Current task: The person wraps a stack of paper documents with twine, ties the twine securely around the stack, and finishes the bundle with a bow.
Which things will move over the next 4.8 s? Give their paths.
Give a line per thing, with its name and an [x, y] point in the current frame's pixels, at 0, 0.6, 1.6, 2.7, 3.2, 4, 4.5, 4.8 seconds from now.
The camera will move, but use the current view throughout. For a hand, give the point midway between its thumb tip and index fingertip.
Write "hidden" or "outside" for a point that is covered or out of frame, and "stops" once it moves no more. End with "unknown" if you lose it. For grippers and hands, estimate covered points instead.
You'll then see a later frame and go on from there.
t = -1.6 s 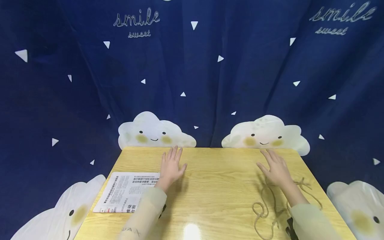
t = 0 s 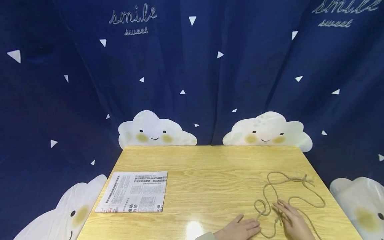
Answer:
brown twine: [278, 201] [277, 200] [263, 195] [241, 189] [239, 195] [231, 194] [234, 194] [236, 194]
left hand: [260, 236] [246, 223] [212, 193] [177, 176] [172, 179] [204, 183] [195, 180] [185, 170]
right hand: [279, 211] [273, 217] [277, 205] [283, 196] [284, 200] [232, 185] [246, 184] [271, 175]

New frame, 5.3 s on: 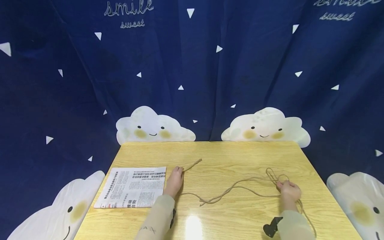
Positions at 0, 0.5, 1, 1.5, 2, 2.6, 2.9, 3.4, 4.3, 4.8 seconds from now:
brown twine: [237, 187] [237, 187] [236, 187] [231, 189] [232, 188] [233, 188] [232, 191] [228, 186] [231, 191] [228, 188]
left hand: [185, 172] [208, 193] [203, 201] [184, 184] [186, 179] [196, 185] [188, 182] [180, 180] [211, 194] [192, 187]
right hand: [288, 182] [255, 173] [253, 181] [288, 181] [293, 184] [272, 200] [277, 200] [273, 193] [255, 192] [265, 191]

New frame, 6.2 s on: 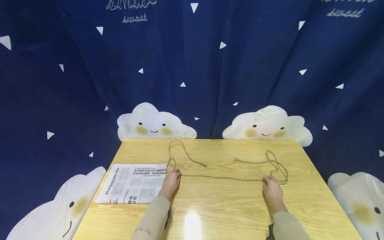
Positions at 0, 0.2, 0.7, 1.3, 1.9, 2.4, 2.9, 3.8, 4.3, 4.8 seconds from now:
left hand: [183, 174] [188, 170] [202, 166] [204, 168] [187, 166] [191, 170] [189, 174] [186, 173] [146, 171] [114, 187]
right hand: [265, 181] [261, 176] [251, 167] [250, 166] [267, 172] [250, 180] [258, 180] [252, 179] [213, 189] [183, 191]

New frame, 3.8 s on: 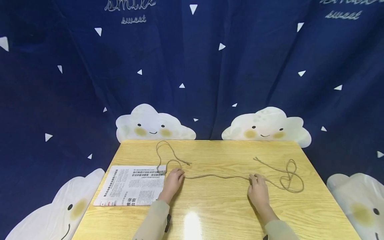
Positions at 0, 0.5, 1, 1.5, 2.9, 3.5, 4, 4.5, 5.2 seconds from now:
stack of folded newspapers: [133, 185] [133, 185] [133, 185] [134, 185] [137, 203] [146, 203] [173, 198] [187, 197] [195, 190]
left hand: [186, 174] [145, 172] [113, 189] [110, 195] [103, 219] [111, 205] [143, 185] [161, 176] [165, 174]
right hand: [252, 180] [212, 190] [183, 193] [170, 197] [167, 207] [176, 205] [199, 191] [210, 194] [219, 191]

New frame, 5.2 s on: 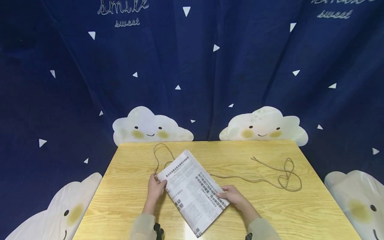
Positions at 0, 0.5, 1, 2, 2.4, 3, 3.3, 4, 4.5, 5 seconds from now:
brown twine: [223, 177] [223, 177] [223, 177] [223, 177] [223, 177] [223, 177] [223, 177] [223, 177] [214, 182] [214, 178]
stack of folded newspapers: [193, 192] [204, 177] [216, 177] [224, 179] [224, 179] [220, 179] [213, 181] [208, 182] stops
left hand: [163, 177] [188, 186] [199, 183] [208, 182] [207, 181] [204, 179] [196, 181] [175, 175] [171, 178] [181, 159]
right hand: [217, 192] [224, 189] [234, 190] [244, 194] [245, 191] [236, 185] [228, 187] [224, 188] unknown

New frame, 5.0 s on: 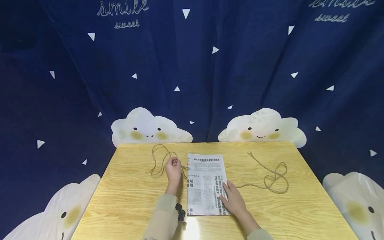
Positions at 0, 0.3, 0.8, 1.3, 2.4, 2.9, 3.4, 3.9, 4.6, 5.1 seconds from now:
brown twine: [214, 180] [213, 177] [212, 173] [206, 168] [201, 164] [210, 177] [209, 177] stops
left hand: [180, 160] [200, 160] [213, 177] [201, 171] [199, 167] [205, 180] [204, 183] [199, 182] [193, 184] [193, 186]

